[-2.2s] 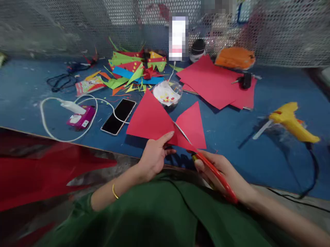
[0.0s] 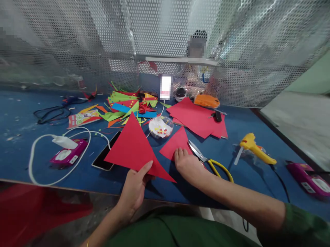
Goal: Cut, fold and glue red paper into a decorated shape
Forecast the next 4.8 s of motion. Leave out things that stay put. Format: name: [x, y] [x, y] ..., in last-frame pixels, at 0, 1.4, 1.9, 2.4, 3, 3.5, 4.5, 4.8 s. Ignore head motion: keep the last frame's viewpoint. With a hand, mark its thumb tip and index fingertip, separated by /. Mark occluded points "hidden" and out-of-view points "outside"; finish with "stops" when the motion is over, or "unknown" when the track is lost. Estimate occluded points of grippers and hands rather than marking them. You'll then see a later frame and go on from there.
large red paper triangle: [134, 150] [135, 148] [133, 147] [136, 148] [166, 173] [171, 176] [172, 160] [170, 160]
small red paper offcut: [176, 143] [187, 111] stops
black key fob with keys: [217, 117] [217, 117] [208, 112] [199, 109] [197, 112] stops
left hand: [154, 160]/[152, 163] [154, 161]/[154, 164] [155, 162]/[153, 162] [156, 162]/[155, 162] [180, 198]/[176, 194] [148, 190]/[147, 183] [145, 177]/[144, 181] [145, 177]/[144, 180]
right hand: [181, 159]/[176, 151] [189, 120]/[189, 115] unknown

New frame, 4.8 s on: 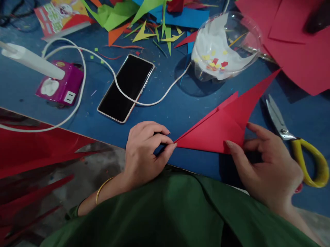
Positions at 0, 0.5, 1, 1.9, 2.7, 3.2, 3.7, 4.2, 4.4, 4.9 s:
left hand: [172, 140]/[171, 145] [173, 140]/[170, 144] [170, 140]/[169, 145] [177, 144]/[203, 133] [200, 148]/[213, 138] [211, 178]/[216, 142] [205, 178]/[217, 147] [206, 177]/[218, 147] [205, 176]/[218, 147] [198, 177]/[203, 146]
right hand: [229, 141]/[240, 145] [227, 140]/[237, 137] [227, 139]/[239, 126] [229, 135]/[254, 115] [232, 136]/[251, 116] [232, 136]/[250, 117] [233, 136]/[250, 118] [222, 175]/[223, 150] [239, 173]/[245, 149] [220, 174]/[231, 150]

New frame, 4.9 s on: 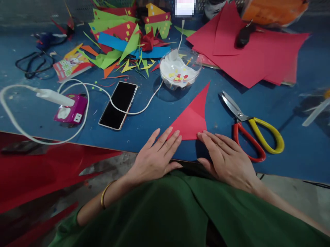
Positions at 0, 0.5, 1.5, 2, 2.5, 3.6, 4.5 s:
large red paper triangle: [191, 120] [189, 122] hidden [267, 40] [254, 59] [240, 53] [190, 14]
left hand: [183, 163]/[182, 138] [158, 142]/[158, 139] unknown
right hand: [198, 156]/[200, 135] [199, 145]/[194, 135] unknown

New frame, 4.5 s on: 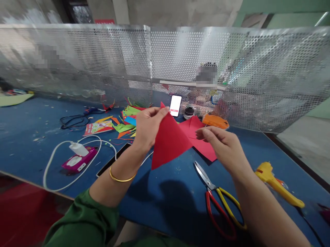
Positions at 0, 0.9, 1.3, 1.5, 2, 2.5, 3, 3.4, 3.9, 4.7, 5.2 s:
large red paper triangle: [169, 141] [218, 124] [204, 133] [196, 152] [195, 142] [197, 159] [203, 170] [192, 160] [200, 153] [199, 141] [199, 146]
left hand: [170, 107]/[168, 114] [193, 138]/[189, 140] [191, 131]/[196, 112] [198, 139]/[204, 136] [198, 140]/[197, 141] [205, 149]/[200, 154] [210, 157]/[203, 163] [213, 152]/[212, 157] [206, 139]/[201, 145] [192, 129]/[188, 123] [195, 139]/[198, 141]
right hand: [201, 131]/[195, 135] [234, 117]/[231, 118] [216, 122]/[214, 125] [196, 134]/[195, 137] [210, 138]/[206, 141] [208, 151]/[207, 151] [210, 148]/[219, 159] [223, 150]/[223, 135] [220, 151]/[222, 157] [220, 151]/[219, 158] [208, 155]/[207, 159]

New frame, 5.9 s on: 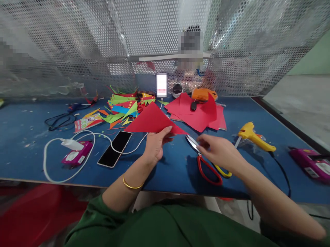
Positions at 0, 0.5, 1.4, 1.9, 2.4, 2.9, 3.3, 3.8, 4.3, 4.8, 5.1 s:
large red paper triangle: [153, 121] [148, 124] [139, 124] [138, 123] [144, 124] [145, 125] [145, 124] [149, 125] [150, 126] [150, 126] [148, 124]
scissors with red and yellow handles: [201, 152] [206, 153] [191, 141] [189, 144] [187, 144] [187, 144] [186, 143] [187, 144] [186, 144] [189, 139] [196, 143]
left hand: [173, 127]/[170, 127] [168, 129]/[166, 130] [154, 123]/[154, 126] [155, 123]/[155, 125] [162, 126]/[162, 128] [163, 127]/[162, 127] [163, 126]/[161, 127] [166, 128]/[165, 129] [166, 128]/[165, 129] [166, 127]/[164, 129] [164, 126]/[162, 128]
right hand: [197, 147]/[196, 144] [210, 161]/[208, 149] [186, 151]/[187, 139] [185, 154]/[183, 140] [184, 153]/[181, 141] [185, 153]/[182, 141] [184, 153]/[183, 142] [185, 154]/[183, 143] [184, 152]/[181, 145] [186, 146]/[186, 141] [195, 147]/[198, 142]

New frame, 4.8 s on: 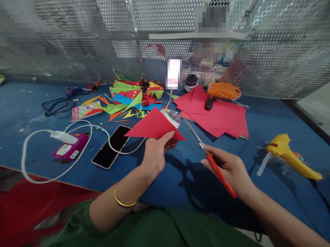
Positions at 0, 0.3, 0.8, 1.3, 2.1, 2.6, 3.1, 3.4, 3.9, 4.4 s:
large red paper triangle: [155, 126] [153, 124] [159, 125] [181, 133] [221, 134] [219, 134] [217, 135] [215, 142] [210, 159] [182, 164]
scissors with red and yellow handles: [207, 152] [211, 153] [208, 154] [225, 173] stops
left hand: [177, 132]/[173, 132] [174, 130]/[171, 130] [180, 134]/[177, 135] [202, 156]/[198, 155] [167, 138]/[167, 138] [159, 140]/[160, 142] [137, 111]/[136, 106] [198, 161]/[194, 127] [202, 169]/[197, 152] [177, 162]/[178, 158]
right hand: [201, 159]/[199, 149] [207, 157]/[211, 150] [209, 159]/[208, 150] [201, 152]/[199, 144] [231, 138]/[231, 140] [229, 138]/[228, 140] [226, 139]/[226, 142] [224, 145]/[227, 149] [226, 157]/[217, 158] [209, 170]/[213, 173]

